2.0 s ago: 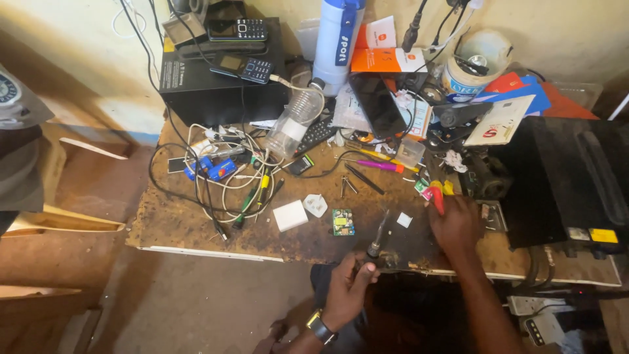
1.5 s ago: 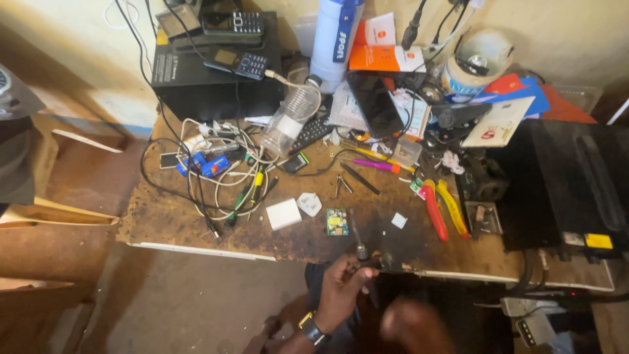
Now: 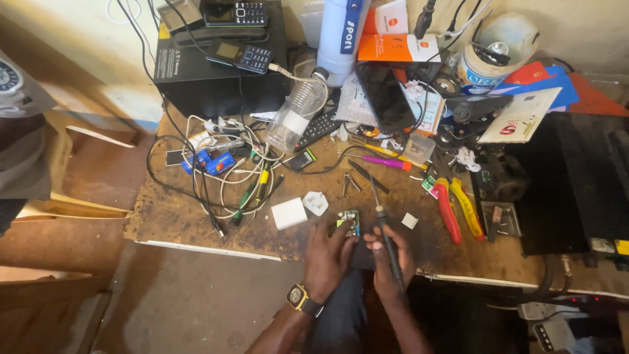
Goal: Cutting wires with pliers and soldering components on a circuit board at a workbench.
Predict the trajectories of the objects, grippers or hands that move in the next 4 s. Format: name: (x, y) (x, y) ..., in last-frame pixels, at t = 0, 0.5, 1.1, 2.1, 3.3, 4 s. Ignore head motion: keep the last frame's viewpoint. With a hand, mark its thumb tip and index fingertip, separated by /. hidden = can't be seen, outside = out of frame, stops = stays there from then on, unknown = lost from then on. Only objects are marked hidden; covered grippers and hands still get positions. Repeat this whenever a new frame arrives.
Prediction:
black-handled soldering iron: (383, 225) (386, 228) (384, 237) (388, 244) (386, 244) (382, 247)
small green circuit board: (349, 222) (358, 234) (356, 247) (361, 246) (361, 250) (357, 251)
left hand: (353, 236)/(351, 219) (348, 243)/(352, 232) (349, 247)/(353, 252) (361, 261)/(355, 249) (360, 269)/(351, 241) (357, 258)/(352, 248)
right hand: (378, 246)/(385, 229) (367, 251)/(383, 238) (366, 262)/(382, 249) (371, 265)/(386, 256) (373, 271)/(386, 259) (369, 271)/(382, 259)

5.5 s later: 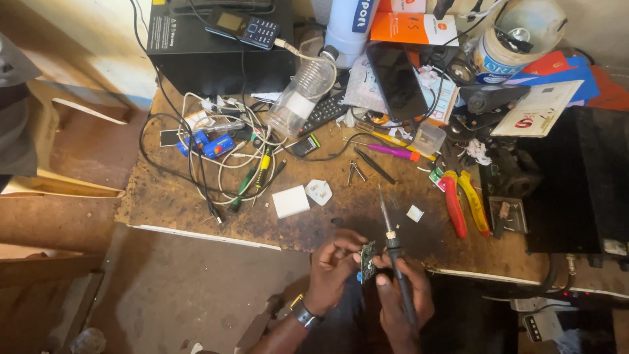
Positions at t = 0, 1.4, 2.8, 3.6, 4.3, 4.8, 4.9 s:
black-handled soldering iron: (394, 250) (402, 239) (398, 260) (398, 300) (399, 298) (405, 297) (405, 297)
small green circuit board: (367, 262) (377, 253) (361, 248) (358, 250) (356, 244) stops
left hand: (361, 254)/(360, 249) (364, 252)/(363, 234) (348, 243)/(347, 245) stops
right hand: (382, 279)/(399, 265) (396, 263)/(409, 248) (397, 290)/(414, 267) (405, 320)/(410, 305) (407, 318)/(412, 303) (416, 317)/(418, 301) (415, 318)/(419, 302)

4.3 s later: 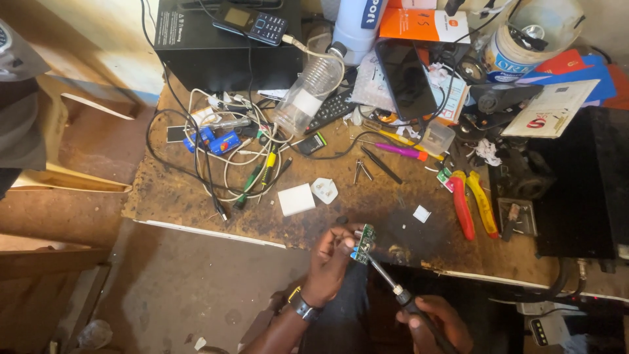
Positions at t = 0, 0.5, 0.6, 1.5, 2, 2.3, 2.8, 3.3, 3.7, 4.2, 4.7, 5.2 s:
black-handled soldering iron: (405, 299) (411, 298) (411, 298) (406, 305) (403, 306) (403, 305) (399, 300) (417, 286) (436, 263) (426, 254) (409, 222) (401, 225)
small green circuit board: (363, 244) (362, 242) (363, 242) (364, 253) (363, 253) (362, 253) (361, 248) (332, 239) (332, 242) (359, 244) (379, 227) (370, 221)
left hand: (351, 241)/(356, 240) (354, 243)/(353, 245) (354, 243)/(357, 242) (354, 244)/(355, 246) (351, 243)/(355, 245) (351, 241)/(355, 245) (348, 235)/(352, 243) (309, 225)/(325, 230) (299, 235)/(329, 225) (356, 237)/(358, 230) (374, 221)/(367, 229) (305, 222)/(293, 185)
right hand: (413, 320)/(418, 305) (421, 319)/(424, 303) (421, 320)/(425, 304) (416, 328)/(418, 311) (405, 327)/(409, 312) (403, 328)/(408, 314) (398, 323)/(403, 309) (421, 308)/(427, 294) (444, 277)/(449, 267) (434, 263)/(437, 256) (416, 238)/(419, 221) (405, 242)/(407, 225)

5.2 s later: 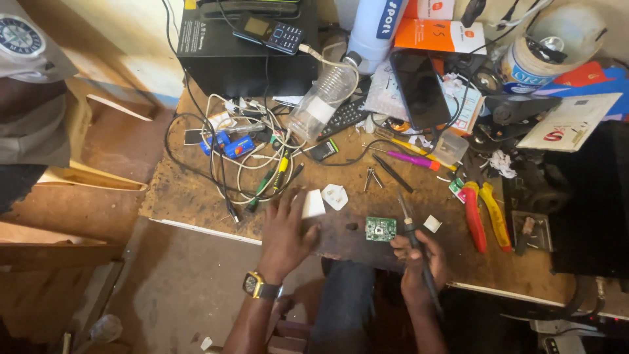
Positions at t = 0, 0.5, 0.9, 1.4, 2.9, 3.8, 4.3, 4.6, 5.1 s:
white rectangular charger casing: (310, 205) (263, 192) (307, 213) stops
left hand: (316, 227)/(305, 190) (273, 203)/(250, 189) (320, 219)/(301, 207) (289, 187)/(288, 168) (288, 190)/(287, 172) (284, 185)/(276, 167) (287, 183)/(282, 174) (281, 173)/(278, 171) (285, 175)/(281, 169)

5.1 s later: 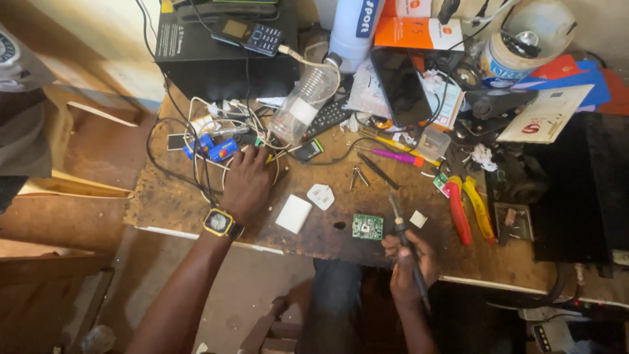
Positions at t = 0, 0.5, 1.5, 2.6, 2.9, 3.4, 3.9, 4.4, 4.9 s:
black-handled soldering iron: (402, 234) (401, 235) (399, 227) (398, 233) (382, 231) (376, 226) (375, 223) (401, 216) (410, 218)
small green circuit board: (368, 227) (368, 227) (371, 229) (373, 232) (372, 229) (372, 230) (371, 231) (371, 231) (380, 240)
left hand: (272, 177)/(268, 172) (273, 176)/(269, 174) (358, 232)/(359, 234) (356, 241)/(358, 243) (359, 239)/(359, 242) (356, 236)/(361, 238) (358, 233)/(365, 237) (361, 242)/(361, 219) (374, 253)/(379, 229)
right hand: (405, 250)/(409, 234) (403, 249)/(408, 234) (384, 239)/(390, 229) (381, 244)/(388, 235) (367, 247)/(374, 234) (364, 240)/(369, 229) (369, 236)/(366, 242) (385, 240)/(395, 221) (393, 239)/(405, 220)

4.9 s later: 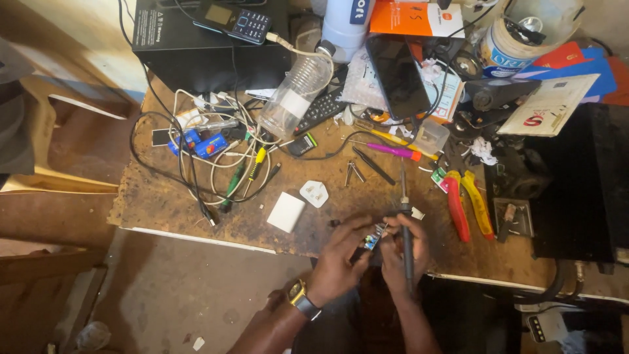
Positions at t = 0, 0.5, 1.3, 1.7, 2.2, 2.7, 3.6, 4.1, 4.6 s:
black-handled soldering iron: (406, 214) (405, 216) (409, 218) (409, 221) (407, 230) (391, 235) (424, 297) (410, 310) (409, 307)
small green circuit board: (374, 237) (376, 237) (379, 246) (379, 250) (378, 254) (372, 255) (376, 247) stops
left hand: (369, 251)/(374, 226) (373, 253)/(371, 235) (373, 254)/(374, 245) (373, 254)/(375, 249) (368, 252)/(371, 246) (368, 251)/(370, 245) (365, 245)/(364, 239) stops
right hand: (389, 236)/(401, 217) (389, 235)/(402, 219) (385, 242)/(408, 227) (386, 247)/(408, 230) (389, 256)/(405, 241) (379, 260)/(381, 247) (422, 328)/(437, 305) (410, 337)/(420, 319) (407, 331)/(415, 315)

